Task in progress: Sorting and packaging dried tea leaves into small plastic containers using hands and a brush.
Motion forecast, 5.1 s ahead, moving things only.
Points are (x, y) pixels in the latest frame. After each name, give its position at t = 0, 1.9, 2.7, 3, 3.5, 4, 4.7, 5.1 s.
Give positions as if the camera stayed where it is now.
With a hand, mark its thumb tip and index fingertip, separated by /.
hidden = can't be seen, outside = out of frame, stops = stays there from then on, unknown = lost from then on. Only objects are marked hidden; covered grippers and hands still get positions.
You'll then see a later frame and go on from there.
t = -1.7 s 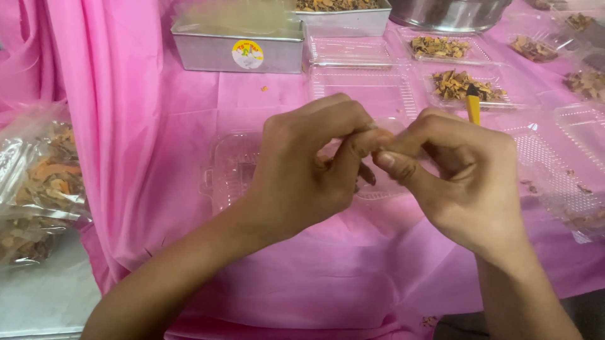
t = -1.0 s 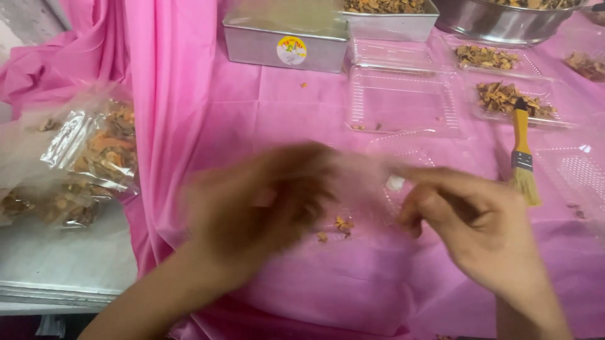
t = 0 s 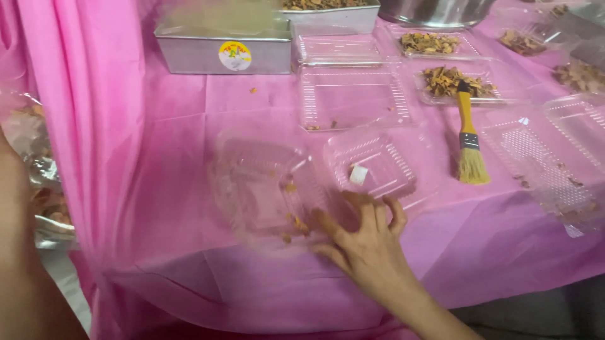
clear clamshell container with two heaps of dried slices: (444, 62) (444, 62) (444, 62) (453, 58) (465, 51) (493, 37) (245, 210) (217, 197)
clear square clamshell container with white label: (320, 184) (544, 146) stops
left hand: outside/(8, 133) (209, 209)/(212, 191) (206, 220)/(218, 210) (207, 219)/(217, 208) (205, 213)/(217, 207) (205, 216)/(215, 203) (181, 269)/(127, 248) (245, 296)/(243, 258)
right hand: (316, 248)/(318, 209) outside/(592, 63) (474, 66)/(475, 59) (496, 55)/(500, 51) (517, 43)/(509, 44) (577, 8)/(546, 22) (318, 155)/(285, 142) (270, 147)/(238, 122)

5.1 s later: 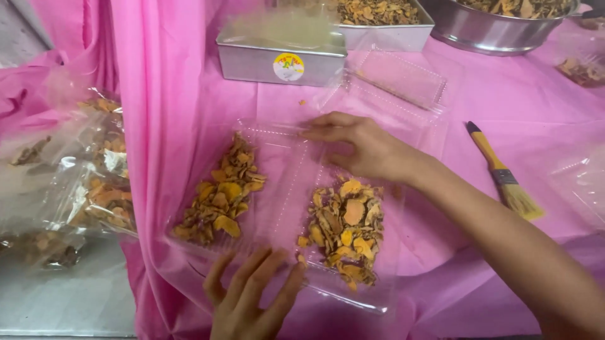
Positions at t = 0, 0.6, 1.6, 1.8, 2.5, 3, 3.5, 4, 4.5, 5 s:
yellow-handled paintbrush: (499, 172) (499, 172) (499, 172) (499, 172) (499, 172) (492, 201) (559, 251) (569, 219) outside (595, 250)
clear clamshell container with two heaps of dried slices: (285, 206) (309, 195) (312, 185) stops
clear rectangular clamshell container: (392, 98) (421, 98) (425, 84) (438, 97) stops
round orange dried slice: (354, 212) (354, 212) (354, 212) (354, 212) hidden hidden (413, 167) (412, 168) (434, 70) (408, 98)
left hand: (307, 305)/(302, 266) (343, 260)/(326, 245) (338, 243)/(337, 225) (340, 243)/(334, 229) (365, 243)/(377, 209) (362, 198)/(364, 193) (413, 169)/(404, 170) (398, 173)/(400, 171) (434, 67)/(427, 74) (364, 186)/(379, 188)
right hand: (327, 159)/(301, 133) (431, 160)/(426, 148) (430, 133)/(419, 106) (413, 141)/(404, 120) (507, 206)/(499, 173) (469, 198)/(488, 188) (532, 201)/(506, 201) (551, 187)/(510, 185) (595, 204)/(550, 205) (584, 219)/(543, 220)

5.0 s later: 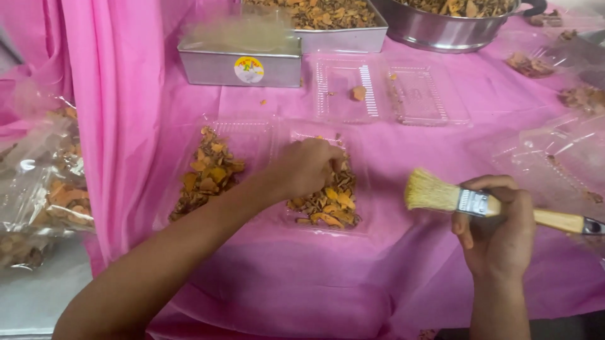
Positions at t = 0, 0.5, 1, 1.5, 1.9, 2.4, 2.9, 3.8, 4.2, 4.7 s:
yellow-handled paintbrush: (506, 208) (382, 174) (399, 150) hidden (444, 191) (363, 179) (429, 155) (515, 184) (458, 190) (398, 168)
long orange dried slice: hidden (333, 155) (338, 165) (362, 87) (353, 99) stops
small brown dried slice: hidden hidden hidden hidden hidden (320, 168) (327, 168) (355, 69) stops
left hand: (319, 174)/(334, 175) (320, 166)/(330, 149) (336, 162)/(338, 146) (349, 78)/(371, 65) (316, 165)/(321, 171) (325, 160)/(323, 164) (332, 174)/(332, 173) (326, 152)/(337, 142) (322, 166)/(319, 173) (320, 157)/(326, 150)
right hand: (505, 185)/(471, 189) (406, 170)/(384, 167) (425, 171)/(399, 169) (463, 187)/(435, 186) (465, 183)/(439, 184) (398, 176)/(377, 169) (429, 158)/(404, 159) (491, 196)/(468, 196) (454, 189)/(433, 193) (397, 162)/(374, 161)

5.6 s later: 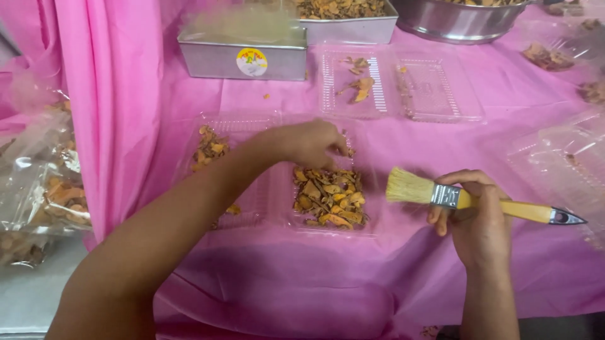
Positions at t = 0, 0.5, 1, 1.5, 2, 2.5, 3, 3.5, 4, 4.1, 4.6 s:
yellow-handled paintbrush: (482, 203) (472, 205) (436, 206) (440, 196) (479, 215) (462, 217) (408, 214) (435, 193) (460, 204) (469, 205) (446, 213)
left hand: (336, 165)/(349, 155) (332, 194)/(340, 188) (348, 165)/(348, 157) (339, 163)/(345, 159) (364, 61)/(355, 47) (314, 186)/(309, 188) (328, 160)/(326, 169) (338, 153)/(342, 160) (357, 46)/(348, 62) (350, 67)/(354, 82) (301, 187)/(304, 193)
right hand: (467, 183)/(440, 185) (457, 185)/(432, 187) (424, 184)/(399, 185) (426, 170)/(398, 168) (461, 192)/(432, 187) (444, 196)/(419, 195) (407, 184)/(381, 182) (422, 175)/(393, 172) (453, 184)/(427, 180) (461, 185)/(438, 181) (439, 192)/(416, 190)

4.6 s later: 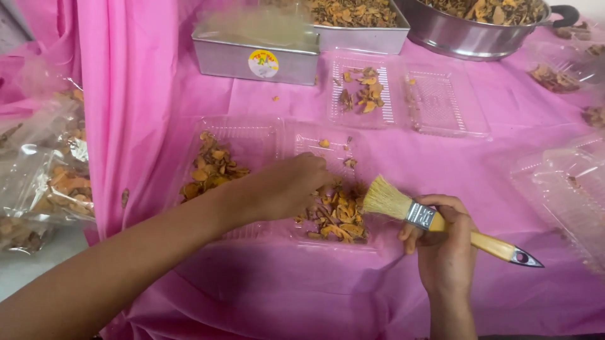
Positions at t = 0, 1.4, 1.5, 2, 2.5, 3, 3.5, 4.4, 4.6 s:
yellow-handled paintbrush: (450, 229) (451, 242) (434, 241) (502, 261) (462, 261) (438, 235) (429, 248) (472, 252) (453, 248)
left hand: (306, 193)/(308, 200) (362, 177)/(365, 168) (365, 144)/(373, 140) (359, 194)/(371, 182) (329, 200)/(330, 205) (350, 181)/(352, 172) (360, 166)/(363, 167) (307, 191)/(320, 202) (334, 186)/(336, 189)
right hand: (444, 209)/(422, 205) (439, 214)/(415, 205) (431, 214)/(407, 209) (496, 230)/(467, 222) (451, 228)/(425, 225) (428, 209)/(405, 204) (421, 213)/(394, 210) (462, 223)/(436, 218) (439, 221)/(414, 218)

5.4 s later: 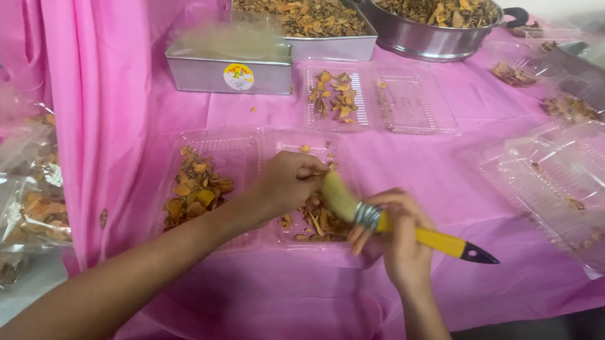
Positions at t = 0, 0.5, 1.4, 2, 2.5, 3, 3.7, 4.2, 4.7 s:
yellow-handled paintbrush: (408, 229) (481, 247) (442, 237) (415, 220) (428, 243) (477, 257) (463, 254) (430, 231) (405, 218)
left hand: (330, 179)/(332, 177) (356, 110)/(360, 116) (322, 180)/(328, 175) (325, 181)/(327, 187) (334, 96)/(340, 114) (343, 98)/(356, 95) (343, 237)/(347, 233) (330, 178)/(328, 182) (325, 174)/(326, 172)
right hand: (394, 207)/(370, 209) (471, 223)/(443, 221) (431, 212)/(407, 211) (404, 195)/(376, 198) (414, 219)/(387, 222) (462, 232)/(432, 231) (450, 233)/(427, 231) (421, 208)/(400, 203) (396, 198)/(365, 201)

